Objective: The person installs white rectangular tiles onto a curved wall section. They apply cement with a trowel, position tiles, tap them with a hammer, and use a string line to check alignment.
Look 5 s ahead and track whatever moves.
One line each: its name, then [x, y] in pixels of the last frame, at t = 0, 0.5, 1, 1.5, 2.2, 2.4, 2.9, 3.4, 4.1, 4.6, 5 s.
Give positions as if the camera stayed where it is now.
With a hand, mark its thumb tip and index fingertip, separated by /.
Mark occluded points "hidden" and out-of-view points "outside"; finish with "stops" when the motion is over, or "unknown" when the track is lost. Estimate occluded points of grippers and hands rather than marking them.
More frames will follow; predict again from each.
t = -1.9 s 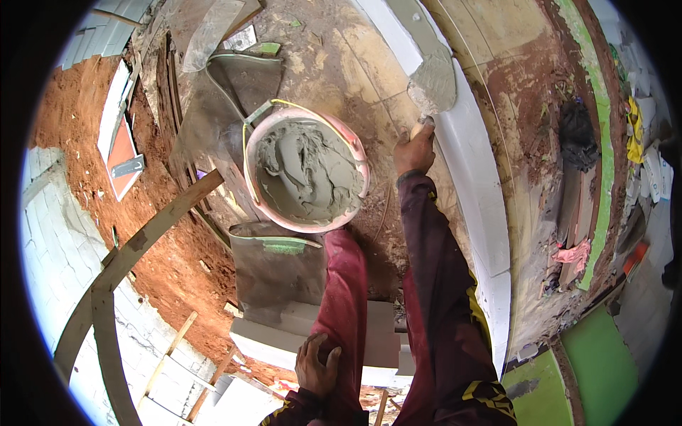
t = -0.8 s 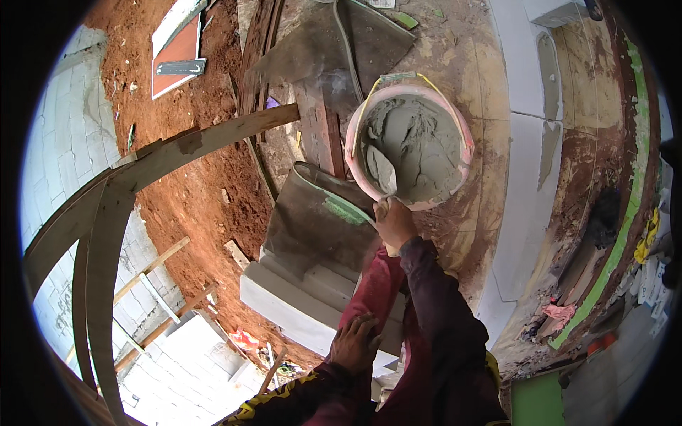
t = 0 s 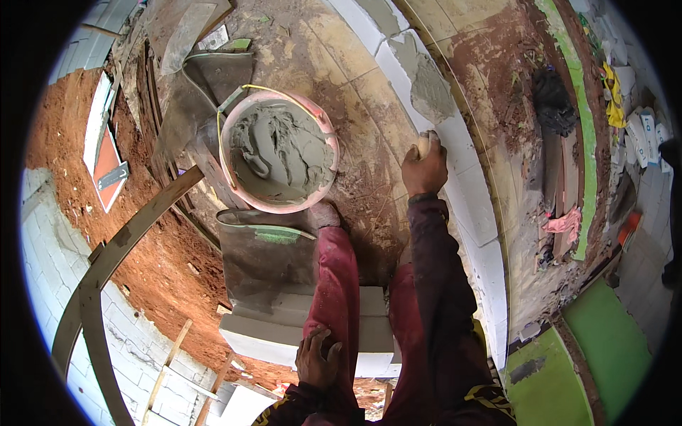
steel trowel with wooden handle: [430, 104] [431, 182] [304, 189] [277, 189] [440, 178] [443, 221] [388, 115] [387, 139] [287, 191] [278, 183] outside
left hand: [339, 346]/[327, 333] [343, 347]/[331, 334] [346, 341]/[332, 326] [336, 338]/[325, 323] [342, 343]/[331, 330] [347, 342]/[334, 329] [332, 336]/[320, 320] [321, 324]/[310, 307] [328, 314]/[314, 300] [342, 303]/[327, 294] [325, 285]/[316, 282]
right hand: [416, 149]/[433, 135] [416, 210]/[432, 201] [316, 235]/[321, 220] [283, 214]/[289, 221] [426, 208]/[439, 202] [424, 237]/[434, 232] [361, 141]/[376, 135] [363, 180]/[372, 170] [282, 216]/[294, 218] [300, 208]/[313, 196] outside

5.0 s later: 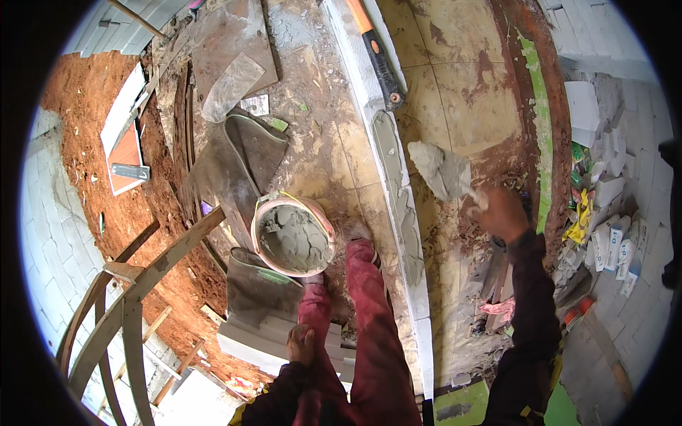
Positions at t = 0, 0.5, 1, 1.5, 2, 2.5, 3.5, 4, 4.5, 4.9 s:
steel trowel with wooden handle: [451, 179] [415, 124] [415, 110] [436, 88] [351, 250] [312, 258] stops
white rectangular block: [269, 353] [269, 353] [269, 353] [269, 353] [269, 353] [269, 353] [257, 379] [375, 398] [483, 354] [455, 288]
left hand: [311, 331]/[305, 327] [401, 71]/[357, 40] [363, 43]/[337, 7] [287, 295]/[275, 285] [336, 399]/[331, 398] [326, 384]/[334, 386] [290, 393]/[298, 372] [377, 395]/[402, 374] [440, 351]/[431, 338] [378, 279]/[384, 273]
right hand: [471, 211]/[477, 196] [447, 131]/[444, 122] [449, 107]/[449, 95] [467, 74]/[471, 69] [383, 295]/[380, 267] [309, 323]/[303, 304] [275, 411]/[265, 397] outside [470, 395]/[500, 377] [451, 336]/[478, 314]

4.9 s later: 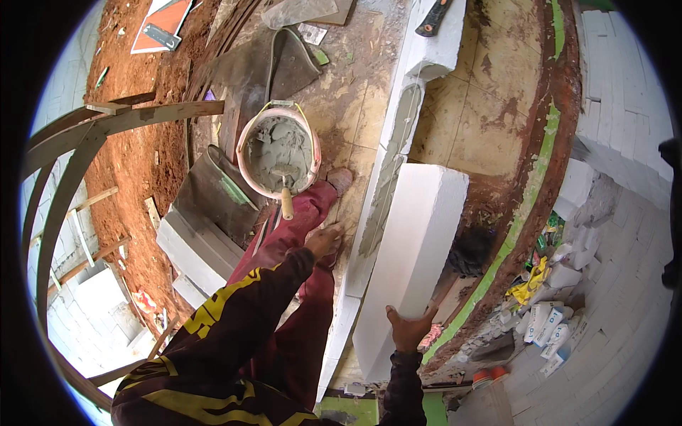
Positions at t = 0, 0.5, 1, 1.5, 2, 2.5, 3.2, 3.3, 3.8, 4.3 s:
claw hammer with orange and black handle: [437, 13] [437, 13] [437, 13] [437, 13] [437, 13] [437, 13] [439, 21] [453, 36] [431, 279] [312, 323]
white rectangular block: [411, 261] [421, 164] [416, 147] [420, 153] [419, 158] [416, 144] [415, 145] [412, 148] [398, 193] [398, 193]
left hand: [339, 227]/[344, 227] [388, 169]/[383, 175] unknown
right hand: [390, 308]/[423, 298] [391, 218]/[427, 209] [387, 207]/[424, 200] [387, 201]/[423, 195] [382, 203]/[423, 195] [395, 198]/[425, 196] [432, 4]/[461, 7] [441, 3]/[450, 11] [405, 314]/[400, 306] [309, 333]/[301, 329]

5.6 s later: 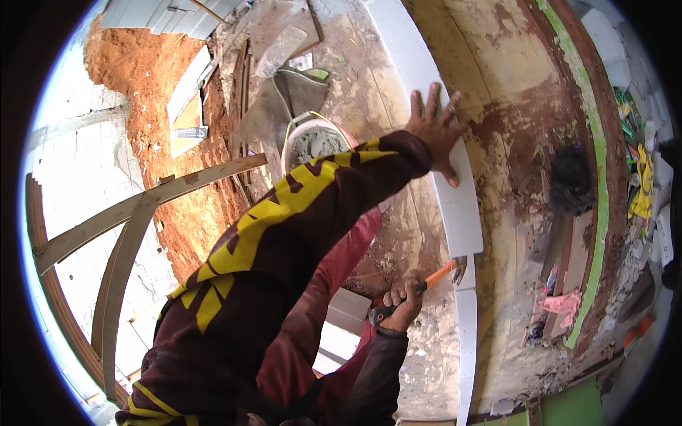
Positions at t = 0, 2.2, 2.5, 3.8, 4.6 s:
claw hammer with orange and black handle: [428, 281] [486, 75] [454, 68] [503, 267] [459, 81]
left hand: [450, 182]/[465, 125] [449, 105]/[419, 112] [448, 104]/[417, 114] [452, 115]/[419, 120] [306, 201]/[310, 205]
right hand: [408, 277]/[408, 286] [473, 107]/[475, 118] [442, 79]/[456, 70] [469, 281]/[476, 284] [405, 122]/[414, 110]

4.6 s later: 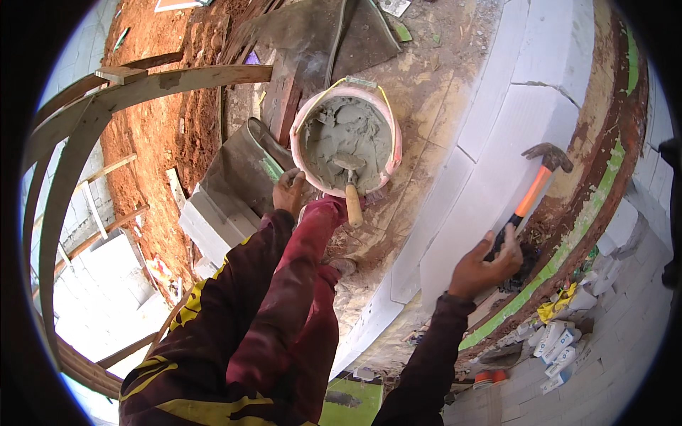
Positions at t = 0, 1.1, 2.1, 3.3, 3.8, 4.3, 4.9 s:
steel trowel with wooden handle: [350, 176] [394, 251] [388, 275] [408, 366] [480, 301] [473, 296] [450, 376]
claw hammer with orange and black handle: [527, 200] [485, 254] stops
left hand: [306, 172]/[304, 170] [266, 279]/[268, 271] [311, 314]/[308, 301] [413, 304]/[427, 274] [454, 298]/[490, 284] [454, 296]/[488, 281] [452, 295]/[483, 271]
right hand: [482, 229]/[495, 225] [375, 270]/[376, 261] [365, 272]/[374, 278] [391, 372]/[392, 362] [481, 287]/[483, 279] [472, 283]/[470, 273] [437, 374]/[440, 360]

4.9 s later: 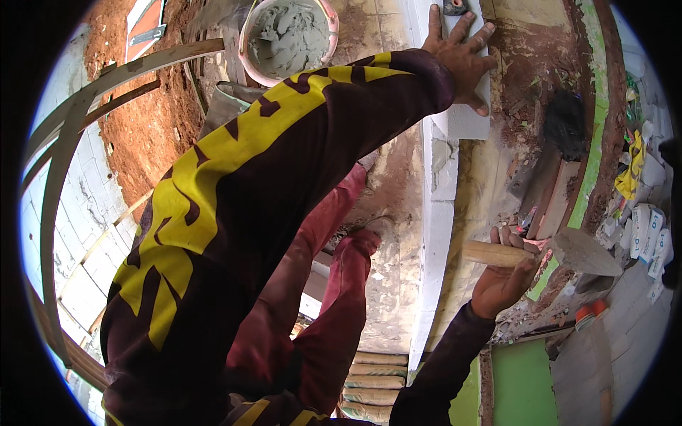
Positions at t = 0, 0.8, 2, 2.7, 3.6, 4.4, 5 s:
steel trowel with wooden handle: [554, 251] [395, 81] [433, 231] [392, 262] [384, 281] [378, 181] [316, 197]
pink mortar bucket with yellow handle: [288, 38] [288, 38] [288, 38] [288, 39] [313, 102] [337, 178] [337, 178]
left hand: [482, 110]/[495, 56] [316, 264]/[311, 237] [242, 31]/[247, 21] [250, 8]/[249, 9] [303, 138]/[291, 129] [285, 200]/[271, 184] [331, 320]/[323, 303]
right hand: [532, 263]/[526, 241] [381, 111]/[392, 108] [415, 233]/[436, 230] [360, 285]/[372, 277] [361, 318]/[371, 301] [371, 206]/[381, 198] [316, 214]/[316, 213]

